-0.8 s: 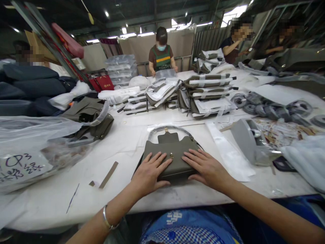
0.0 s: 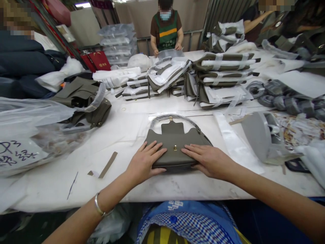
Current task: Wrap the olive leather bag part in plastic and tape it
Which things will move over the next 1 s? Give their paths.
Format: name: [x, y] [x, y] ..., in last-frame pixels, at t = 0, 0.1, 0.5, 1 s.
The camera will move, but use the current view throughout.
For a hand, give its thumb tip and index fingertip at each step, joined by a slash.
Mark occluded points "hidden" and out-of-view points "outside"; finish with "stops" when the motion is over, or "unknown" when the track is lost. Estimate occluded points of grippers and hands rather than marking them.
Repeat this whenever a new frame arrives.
left hand: [164, 169]/[167, 151] [163, 169]/[165, 149] [156, 162]/[166, 156] [178, 186]/[182, 166]
right hand: [194, 163]/[183, 151] [192, 165]/[181, 149] [197, 159]/[182, 155] [191, 180]/[180, 163]

